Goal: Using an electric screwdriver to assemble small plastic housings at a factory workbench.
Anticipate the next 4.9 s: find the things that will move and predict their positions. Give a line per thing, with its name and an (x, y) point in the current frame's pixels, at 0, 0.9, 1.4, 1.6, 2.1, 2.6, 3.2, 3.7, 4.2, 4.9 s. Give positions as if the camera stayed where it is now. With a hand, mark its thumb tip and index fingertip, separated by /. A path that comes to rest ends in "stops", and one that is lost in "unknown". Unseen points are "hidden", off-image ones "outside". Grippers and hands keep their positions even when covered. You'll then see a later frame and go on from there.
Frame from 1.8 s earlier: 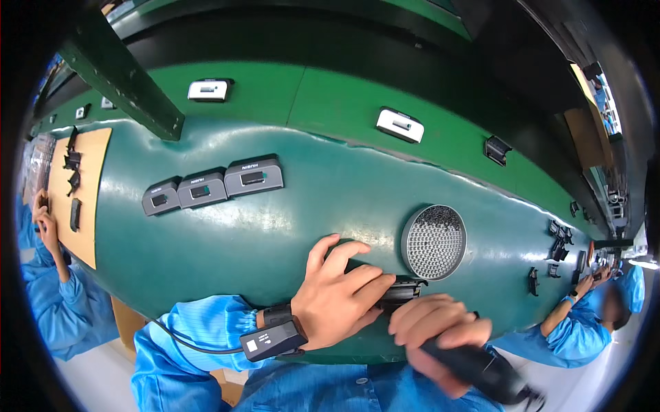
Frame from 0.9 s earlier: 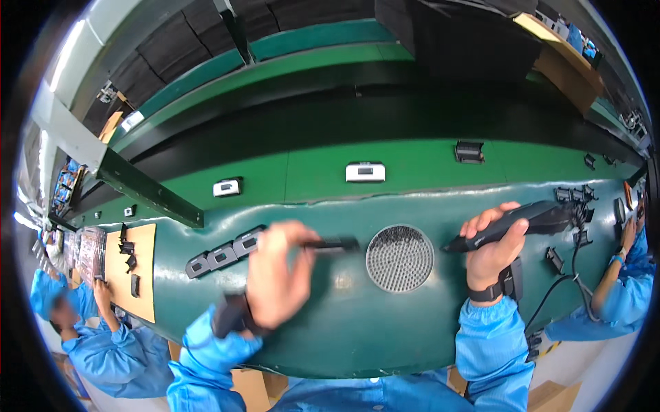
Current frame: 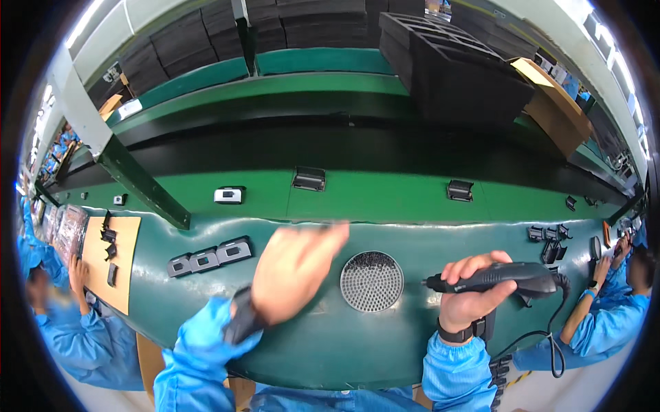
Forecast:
black electric screwdriver: (495, 277) (388, 269) (377, 291) (360, 295) (351, 296) (383, 273) (380, 265) (362, 296) (348, 292) (351, 295)
black and silver plastic housing: hidden (355, 335) (367, 338) stops
left hand: (327, 259)/(341, 229) (308, 307)/(320, 294) (317, 305)/(325, 294) stops
right hand: (519, 289)/(492, 251) (402, 290)/(392, 254) (390, 310)/(388, 274) (365, 324)/(360, 281) (346, 324)/(346, 284) (398, 294)/(396, 253) (391, 285)/(386, 247) (363, 324)/(368, 285) (346, 320)/(347, 280) (347, 319)/(353, 284)

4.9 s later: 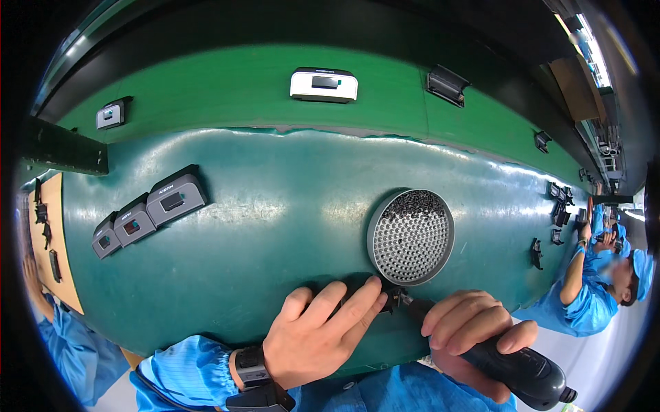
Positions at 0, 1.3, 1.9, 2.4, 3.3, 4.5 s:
black electric screwdriver: (495, 356) (544, 284) (491, 392) (465, 379) (542, 310) (463, 394)
black and silver plastic housing: (377, 296) (375, 301) (382, 304) (377, 303) (387, 305) (376, 310)
left hand: (357, 323)/(374, 298) (353, 333)/(366, 296) (358, 338)/(373, 303) (353, 337)/(368, 302) (364, 337)/(384, 303) (347, 341)/(363, 308)
right hand: (491, 406)/(510, 341) (564, 335)/(561, 254) outside/(515, 392) outside/(470, 366) (555, 359)/(559, 274) outside/(471, 382)

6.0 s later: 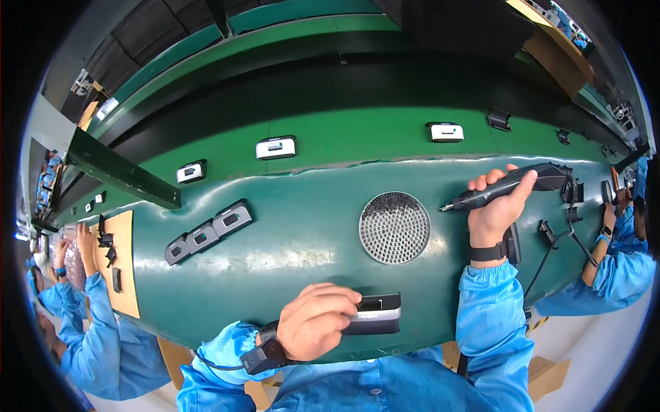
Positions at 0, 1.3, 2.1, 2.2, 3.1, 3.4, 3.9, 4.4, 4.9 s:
black electric screwdriver: (507, 185) (542, 211) (476, 206) (474, 205) (400, 256) (386, 254) (378, 263) (434, 222) (419, 225)
black and silver plastic housing: (369, 314) (380, 122) stops
black and silver plastic housing: (275, 147) (317, 133) (328, 255) (329, 253) (336, 260) stops
left hand: (340, 314)/(341, 317) (316, 135)/(301, 131) (340, 293)/(349, 279) (335, 290)/(342, 275) (333, 282)/(342, 264) stops
right hand: (536, 175)/(508, 167) (571, 209)/(531, 182) (505, 214)/(469, 187) (504, 213)/(468, 186) (414, 285)/(405, 241) (392, 282)/(387, 241) (367, 299)/(367, 250) (455, 244)/(442, 202) (433, 251)/(425, 208)

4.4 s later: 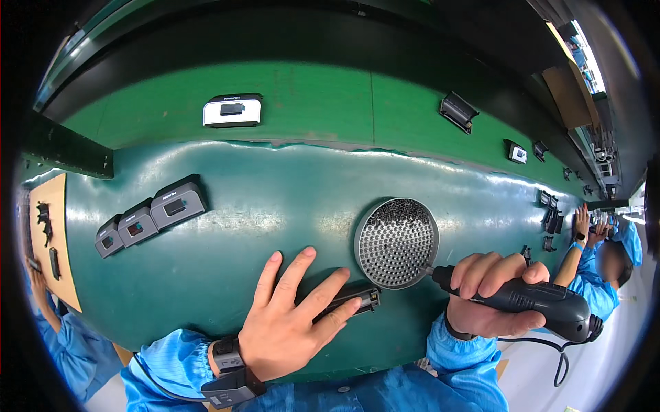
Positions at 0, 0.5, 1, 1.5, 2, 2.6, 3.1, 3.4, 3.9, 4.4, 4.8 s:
black electric screwdriver: (516, 296) (508, 306) (452, 364) (431, 366) (511, 321) (513, 293) (508, 305) (472, 381) outside (336, 401) (314, 394)
black and silver plastic housing: (349, 301) (347, 302) (342, 302) (337, 302) (345, 304) (348, 298) (332, 312) (334, 316) (309, 328) (305, 314) (301, 314)
right hand: (540, 335)/(533, 272) (526, 352)/(519, 281) outside/(478, 360) outside/(439, 353) (533, 365)/(537, 297) (535, 336)/(525, 267) (537, 346)/(528, 279) outside/(517, 357) outside/(432, 411) outside/(345, 398) outside/(319, 384)

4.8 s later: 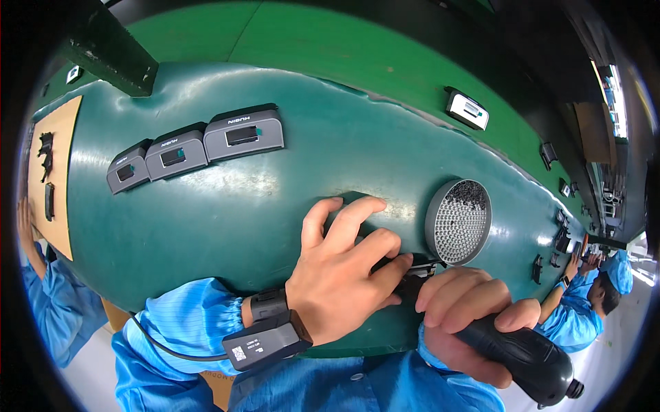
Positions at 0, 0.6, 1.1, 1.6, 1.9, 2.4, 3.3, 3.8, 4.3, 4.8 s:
black electric screwdriver: (495, 340) (597, 293) (581, 246) (580, 285) (539, 327) (507, 340) (594, 232) (605, 256) (612, 275) (621, 277)
black and silver plastic housing: (410, 268) (455, 276) (462, 247) (449, 267) (432, 272) (422, 273) (502, 336) (532, 79) (604, 118) (604, 118)
left hand: (390, 297)/(402, 265) (436, 312)/(453, 258) (438, 277)/(458, 231) (430, 295)/(445, 256) (407, 296)/(426, 258) (397, 293)/(414, 259) (480, 334)/(509, 333) (552, 82)/(544, 53) (579, 322)/(584, 307) (566, 313)/(577, 312)
right hand: (493, 398)/(514, 319) (605, 328)/(609, 271) (598, 277)/(585, 230) (602, 318)/(599, 268) (550, 380)/(564, 308) (501, 399)/(516, 323) (613, 233)/(601, 216) (620, 252)/(615, 241) (619, 270)/(621, 258) (625, 282)/(620, 260)

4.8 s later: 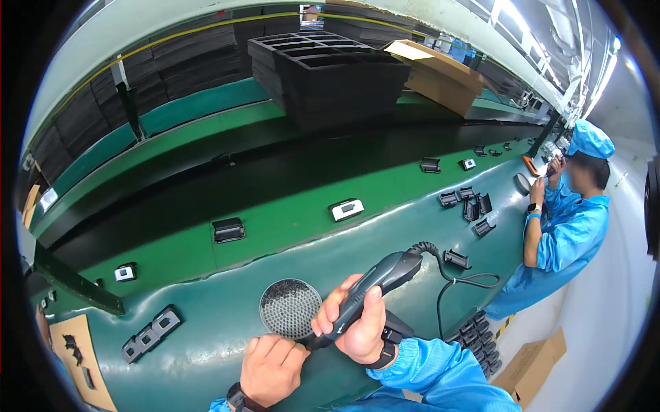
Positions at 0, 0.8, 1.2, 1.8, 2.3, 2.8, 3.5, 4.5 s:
black electric screwdriver: (366, 290) (371, 298) (350, 313) (331, 335) (358, 357) (312, 363) (248, 354) (245, 385)
black and silver plastic housing: (125, 272) (125, 272) (125, 272) (125, 272) (134, 282) (216, 370) (219, 341) (213, 347)
left hand: (303, 354)/(302, 352) (292, 344)/(289, 340) (287, 354)/(283, 350) (280, 359)/(266, 339) (134, 273)/(126, 283) (254, 385)/(255, 375) (245, 370)/(247, 364) (244, 375)/(246, 367)
right hand: (381, 288)/(344, 283) (410, 286)/(365, 272) (390, 305)/(343, 290) (369, 344)/(326, 318) (402, 352)/(351, 332) (354, 375)/(310, 342) (250, 382)/(241, 348) (242, 400)/(235, 367)

